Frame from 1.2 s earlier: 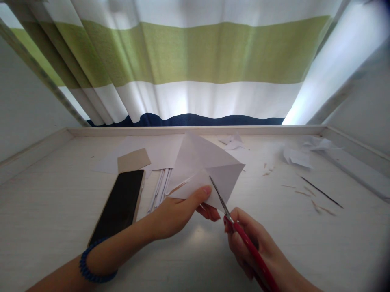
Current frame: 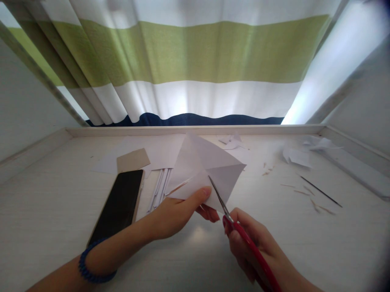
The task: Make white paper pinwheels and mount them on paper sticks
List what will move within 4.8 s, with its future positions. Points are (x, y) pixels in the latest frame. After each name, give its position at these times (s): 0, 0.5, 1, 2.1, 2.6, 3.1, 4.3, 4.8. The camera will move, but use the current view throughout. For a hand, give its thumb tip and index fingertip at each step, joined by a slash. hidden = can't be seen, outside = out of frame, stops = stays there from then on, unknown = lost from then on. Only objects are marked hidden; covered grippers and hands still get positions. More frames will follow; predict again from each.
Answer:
creased white paper square: (204, 168) (205, 169) (206, 169) (209, 208) (232, 187) (228, 189) (191, 158) (191, 155)
red-handled scissors: (236, 227) (235, 227) (235, 229) (258, 198) (268, 188) (265, 194) (249, 210) (236, 225)
left hand: (211, 187)/(219, 211) (211, 187)/(218, 214) (212, 189)/(219, 213) (200, 219)/(206, 219) (212, 203)/(210, 211) (229, 210)/(231, 210) (206, 177)/(206, 181) (205, 176)/(208, 186)
right hand: (226, 229)/(235, 244) (226, 228)/(230, 242) (225, 229)/(232, 245) (236, 207)/(246, 203) (245, 195)/(254, 196) (242, 199)/(249, 205) (246, 214)/(240, 220) (228, 227)/(221, 232)

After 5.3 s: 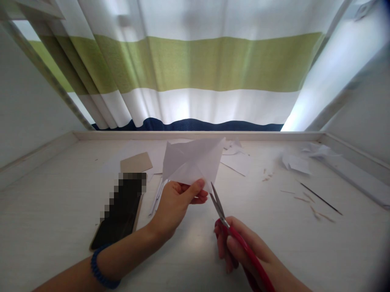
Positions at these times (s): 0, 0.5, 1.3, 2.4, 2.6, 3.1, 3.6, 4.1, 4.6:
left hand: (204, 180)/(207, 190) (207, 184)/(211, 192) stops
right hand: (224, 235)/(219, 241) (224, 232)/(221, 242) (224, 230)/(221, 242) (225, 230)/(225, 244) (226, 230)/(225, 244) (225, 230)/(224, 243) (225, 229)/(223, 242) (226, 231)/(229, 249) (223, 231)/(224, 245)

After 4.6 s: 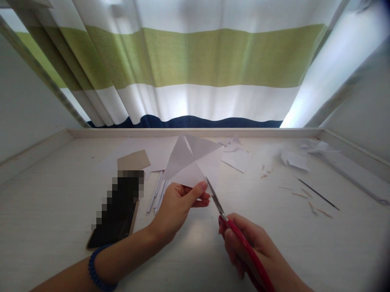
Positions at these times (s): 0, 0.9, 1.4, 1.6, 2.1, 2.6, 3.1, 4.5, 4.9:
creased white paper square: (194, 161) (192, 163) (193, 164) (193, 164) (194, 166) (197, 168) (198, 168) (202, 174) (202, 175)
left hand: (206, 183)/(210, 192) (198, 176)/(205, 180) (202, 180)/(207, 187) (203, 182)/(208, 187) (204, 185)/(210, 189) (206, 188)/(212, 189) (206, 188)/(214, 193) (210, 192)/(217, 198) (210, 192)/(217, 200)
right hand: (221, 229)/(222, 242) (215, 235)/(228, 246) (218, 239)/(228, 247) (223, 237)/(228, 246) (226, 235)/(226, 245) (228, 235)/(227, 246) (227, 239)/(227, 247) (220, 234)/(231, 247) (219, 235)/(232, 248)

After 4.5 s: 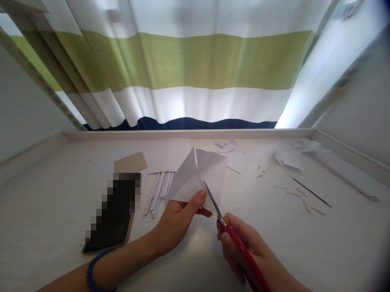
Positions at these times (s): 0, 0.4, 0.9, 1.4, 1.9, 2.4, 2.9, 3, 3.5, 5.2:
creased white paper square: (198, 175) (198, 176) (197, 177) (195, 180) (195, 181) (196, 182) (196, 182) (196, 182) (196, 181) (216, 184)
red-handled scissors: (229, 230) (228, 229) (228, 230) (226, 231) (226, 232) (227, 233) (227, 233) (227, 233) (227, 232) (265, 199)
left hand: (205, 193)/(213, 198) (205, 192)/(213, 200) (205, 193)/(211, 200) (195, 189)/(202, 192) (193, 188)/(199, 199) (194, 189)/(199, 202) (195, 190)/(200, 200) (195, 190)/(200, 199) (195, 189)/(200, 199) (190, 177)/(206, 201)
right hand: (216, 233)/(227, 246) (215, 235)/(227, 247) (214, 234)/(227, 246) (212, 238)/(228, 249) (211, 239)/(229, 251) (216, 239)/(225, 251) (217, 242)/(221, 254) (216, 241)/(220, 253) (214, 239)/(225, 250) (240, 202)/(248, 202)

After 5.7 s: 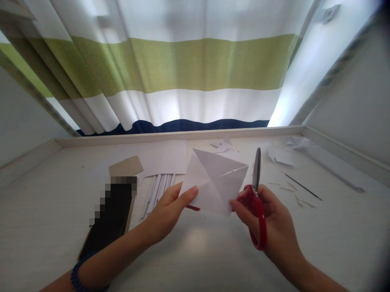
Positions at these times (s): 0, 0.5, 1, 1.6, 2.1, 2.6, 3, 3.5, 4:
creased white paper square: (211, 181) (213, 182) (213, 183) (212, 181) (211, 184) (184, 156) (186, 154) (190, 159) (189, 156)
red-handled scissors: (257, 200) (257, 196) (258, 194) (256, 203) (254, 208) (233, 217) (224, 227) (226, 224) (227, 223)
left hand: (198, 188)/(203, 198) (196, 189)/(202, 197) (198, 190)/(200, 200) (218, 215)/(225, 221) (215, 216)/(222, 231) (195, 185)/(199, 195) (195, 184)/(199, 195) (199, 188)/(206, 200) (199, 186)/(206, 197)
right hand: (231, 202)/(241, 200) (234, 200)/(242, 199) (235, 199)/(243, 199) (231, 203)/(241, 202) (227, 209)/(237, 206) (224, 225)/(221, 227) (212, 231)/(218, 240) (216, 227)/(217, 240) (216, 226)/(218, 239)

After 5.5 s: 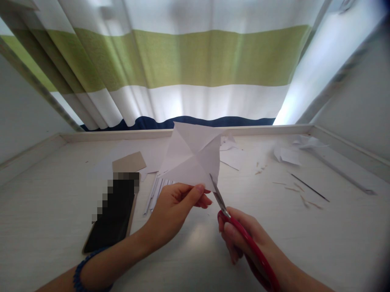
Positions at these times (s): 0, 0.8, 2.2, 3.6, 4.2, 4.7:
creased white paper square: (194, 154) (192, 155) (188, 158) (192, 164) stops
left hand: (205, 187)/(213, 199) (204, 187)/(211, 201) (197, 183)/(205, 196) (200, 189)/(204, 213) (201, 191)/(204, 215) (201, 192)/(203, 216)
right hand: (221, 223)/(224, 237) (220, 225)/(229, 242) (214, 229)/(228, 242) (215, 233)/(227, 242) (216, 234)/(228, 245) (215, 237)/(231, 246)

